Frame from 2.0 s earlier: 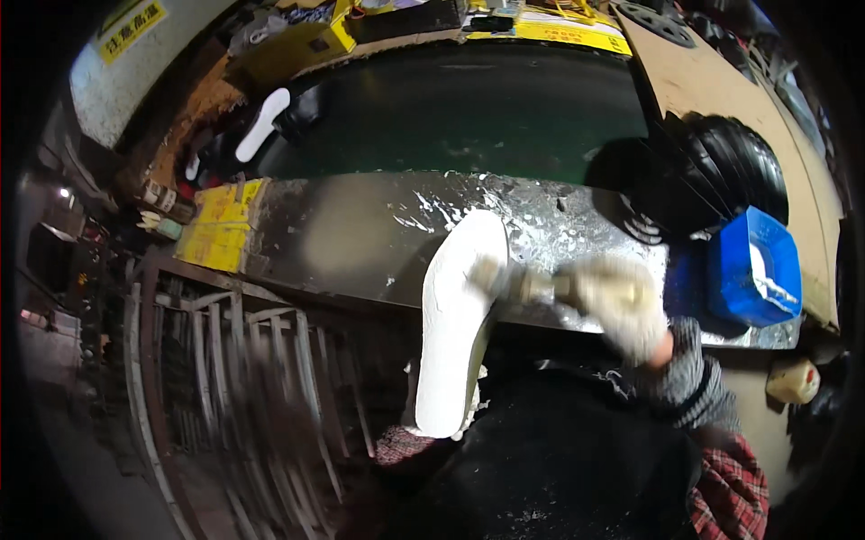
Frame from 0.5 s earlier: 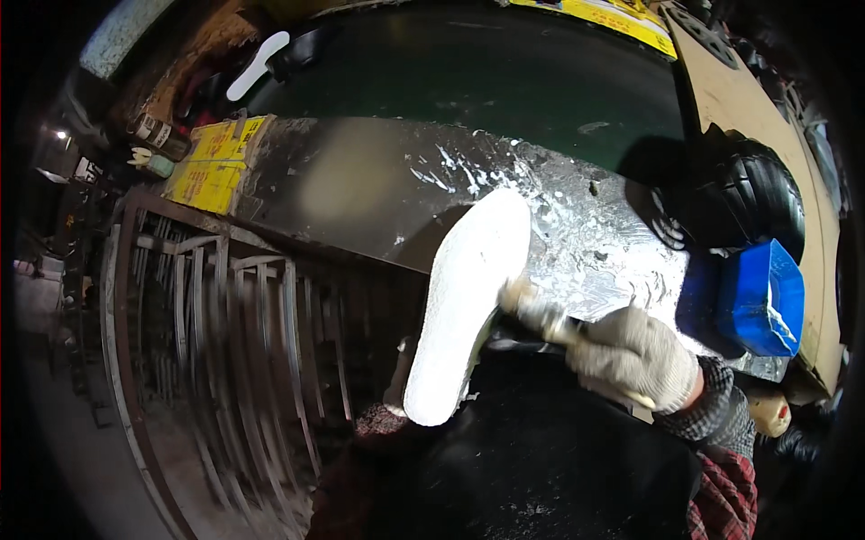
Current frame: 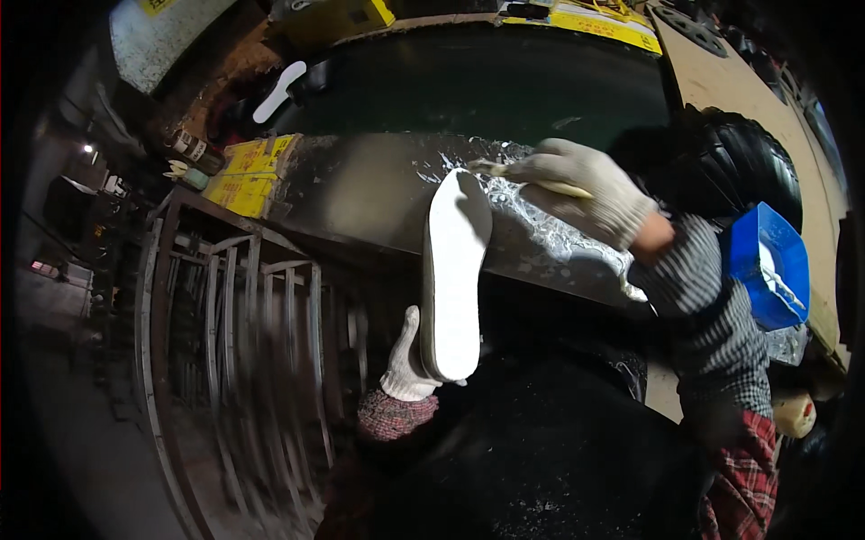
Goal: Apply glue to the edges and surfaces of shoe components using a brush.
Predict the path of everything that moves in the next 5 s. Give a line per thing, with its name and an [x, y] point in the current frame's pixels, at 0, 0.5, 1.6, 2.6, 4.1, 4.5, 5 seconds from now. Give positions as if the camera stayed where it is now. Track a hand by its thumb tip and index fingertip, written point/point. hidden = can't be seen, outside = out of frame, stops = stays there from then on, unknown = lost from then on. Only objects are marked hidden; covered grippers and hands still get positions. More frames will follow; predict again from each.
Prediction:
wooden-handled glue brush: [520, 175] [486, 250] [817, 272] [584, 175] [636, 265] [542, 279] [649, 235]
green shoe last with white insole: [456, 274] [421, 235] [284, 90] stops
black shoe upper: hidden hidden [611, 150] [461, 246] [472, 216] [586, 210] [435, 221]
left hand: [402, 306]/[449, 293] [370, 249]/[411, 242] [609, 100]/[601, 106] [471, 259]/[465, 277] [506, 259]/[501, 234] [567, 351]/[559, 261] [446, 232]/[463, 231]
right hand: [529, 206]/[509, 183] [506, 289]/[494, 259] [824, 314]/[824, 297] [626, 256]/[626, 202] [673, 302]/[669, 274] [596, 352]/[575, 296] [668, 261]/[672, 238]

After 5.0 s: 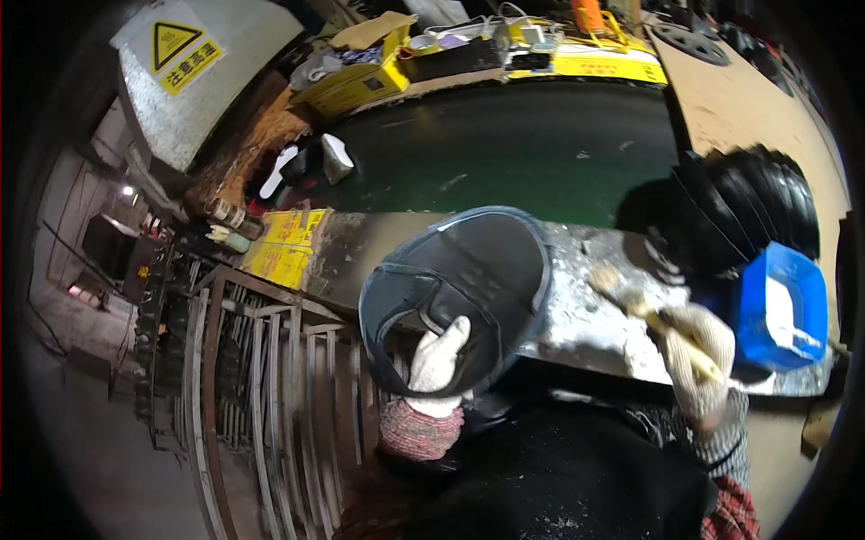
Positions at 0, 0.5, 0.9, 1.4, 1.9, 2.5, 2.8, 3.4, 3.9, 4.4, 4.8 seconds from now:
wooden-handled glue brush: [646, 312] [653, 300] [570, 316] [538, 336] [566, 314] [799, 317] [799, 361] [512, 395] [505, 384] [489, 433] [508, 371]
black shoe upper: [457, 297] [355, 157] stops
green shoe last with white insole: hidden hidden hidden hidden [416, 428] [487, 319] [467, 337] [512, 357] [514, 337] [515, 324] [518, 360]
left hand: [460, 316]/[477, 311] [389, 211]/[409, 207] [396, 488]/[393, 487] [395, 478]/[399, 478] [382, 461]/[410, 448] [455, 364]/[515, 349] [433, 369]/[496, 388] [447, 374]/[500, 368] [436, 366]/[490, 361] [442, 359]/[490, 351] [435, 377]/[489, 377]
right hand: [664, 337]/[670, 313] [686, 321]/[686, 303] [605, 325]/[607, 301] [557, 352]/[563, 331] [585, 333]/[589, 311] [796, 300]/[801, 308] [820, 372]/[815, 368] [549, 378]/[545, 363] [508, 374]/[511, 369] [529, 445]/[526, 427] [547, 376]/[541, 359]

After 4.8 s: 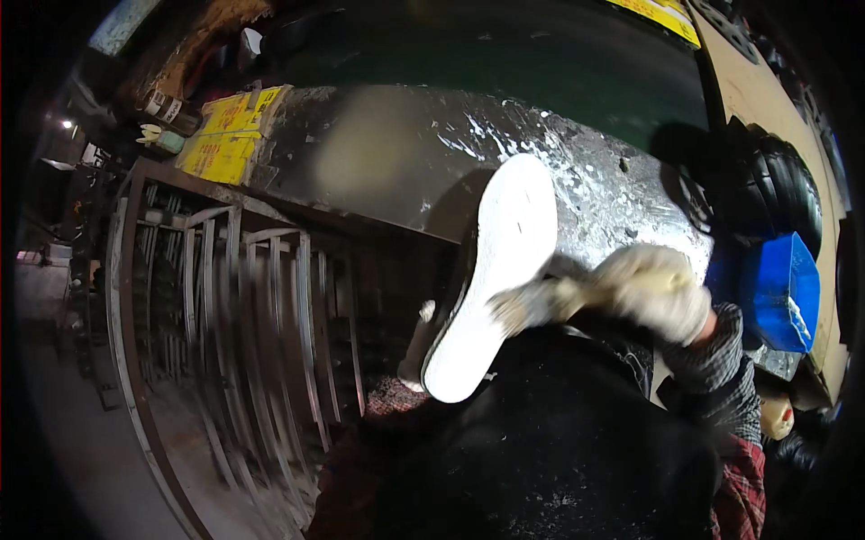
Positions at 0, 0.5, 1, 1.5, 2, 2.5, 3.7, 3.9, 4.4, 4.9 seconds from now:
wooden-handled glue brush: [561, 298] [580, 269] [816, 288] [821, 347] [806, 342] [634, 173] [720, 280] [743, 239] [722, 209] [688, 257]
green shoe last with white insole: [492, 277] [472, 272] [388, 72] [366, 11] stops
black shoe upper: hidden hidden hidden [660, 184] [367, 218] [445, 232] [487, 189] [482, 201] [471, 249] [343, 27]
left hand: [422, 296]/[491, 298] [417, 288]/[480, 291] [354, 119]/[384, 124] [712, 170]/[702, 180] [332, 266]/[369, 254] [467, 264]/[469, 226] [540, 240]/[533, 249] [553, 259]/[560, 264] [531, 289]/[542, 257] [403, 70]/[419, 67]
right hand: [617, 310]/[604, 286] [614, 328]/[609, 298] [816, 343]/[820, 318] [819, 386]/[822, 367] [810, 346]/[809, 348] [674, 274]/[682, 208] [724, 274]/[714, 265] [747, 285]/[741, 262] [737, 259]/[736, 233] [716, 284]/[710, 269]

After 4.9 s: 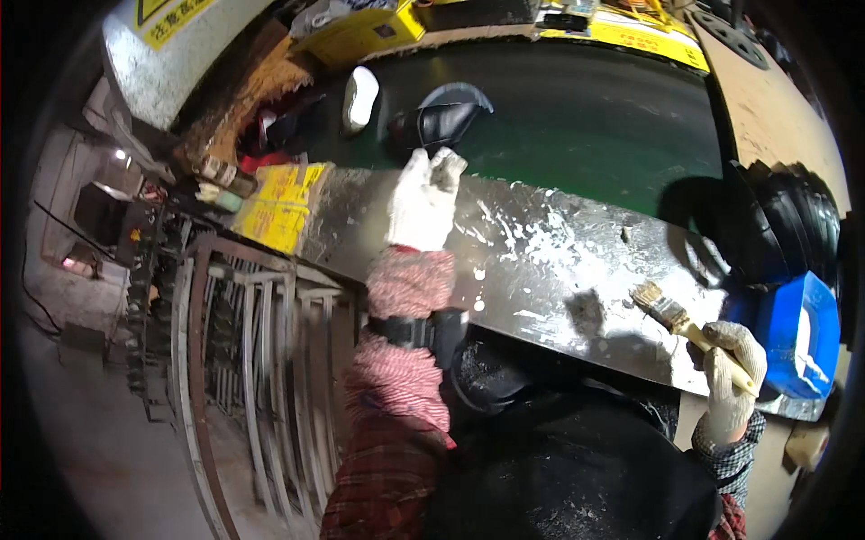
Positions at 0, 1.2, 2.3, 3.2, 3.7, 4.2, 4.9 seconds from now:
wooden-handled glue brush: [683, 324] [555, 384] [829, 353] [611, 270] [512, 449] [650, 279] [551, 376]
green shoe last with white insole: hidden hidden [481, 287] [527, 331] [539, 297] [547, 323] [523, 320]
left hand: [414, 162]/[430, 156] [371, 470]/[382, 464] [462, 347]/[520, 342] [470, 371]/[521, 365] [466, 356]/[512, 353] [457, 362]/[513, 355] [455, 376]/[501, 368]
right hand: [709, 351]/[709, 333] [587, 415]/[600, 386] unknown

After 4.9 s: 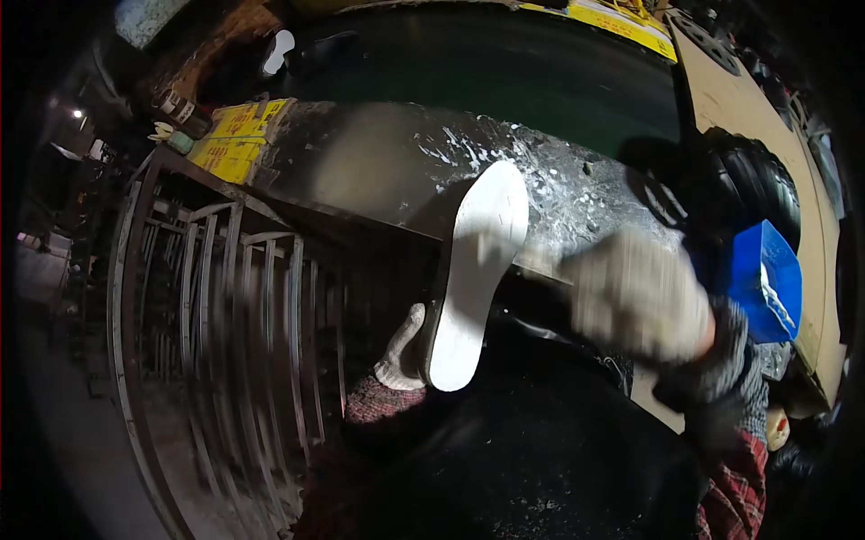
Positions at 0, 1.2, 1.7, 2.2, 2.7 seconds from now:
wooden-handled glue brush: [543, 261] [813, 317] [792, 329] [611, 129] [439, 244]
green shoe last with white insole: [476, 274] [359, 41] stops
black shoe upper: hidden [734, 188] [421, 239] [464, 220] [530, 162]
left hand: [416, 305]/[465, 299] [660, 143]/[663, 163] [371, 299]/[396, 272] [448, 251]/[452, 222] [501, 233]/[511, 219]
right hand: [577, 302]/[562, 268] [815, 355]/[821, 339] [798, 337]/[798, 338] [645, 195]/[638, 156] [488, 317]/[481, 248]

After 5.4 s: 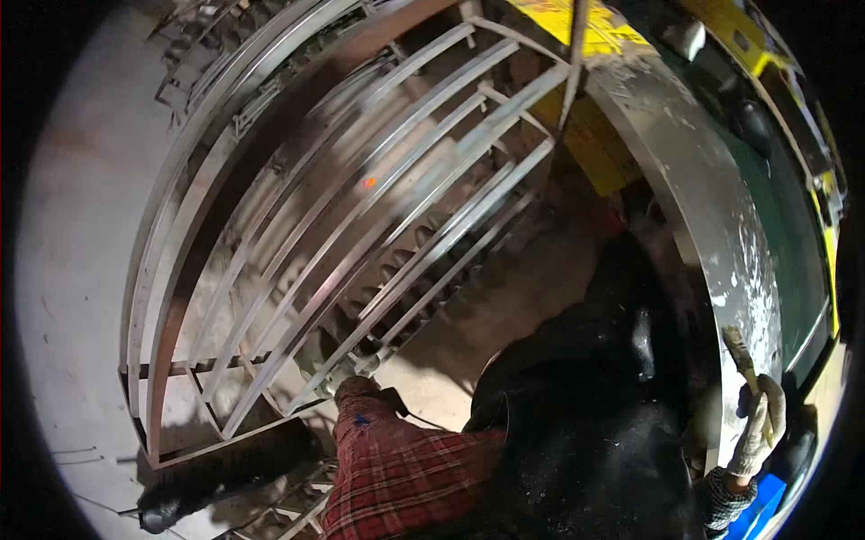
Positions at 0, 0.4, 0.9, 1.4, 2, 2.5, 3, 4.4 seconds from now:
wooden-handled glue brush: [745, 367] [737, 352] [741, 372] [759, 518] [757, 474] [730, 385] [746, 383] [750, 386]
green shoe last with white insole: hidden hidden [453, 282] [759, 329] [700, 320] [697, 322] [715, 335] [732, 267]
left hand: [384, 348]/[372, 345] [365, 326]/[359, 329] [430, 304]/[443, 304] [710, 352]/[721, 335] [665, 287]/[670, 341] [644, 294]/[670, 331] [674, 297]/[702, 335] [713, 241]/[710, 265]
right hand: [765, 394]/[762, 379] [751, 384]/[755, 373] [744, 397]/[747, 388] [762, 523]/[765, 516] [756, 499]/[763, 491] [747, 393]/[747, 381] [756, 388]/[751, 384] [731, 427]/[738, 411]

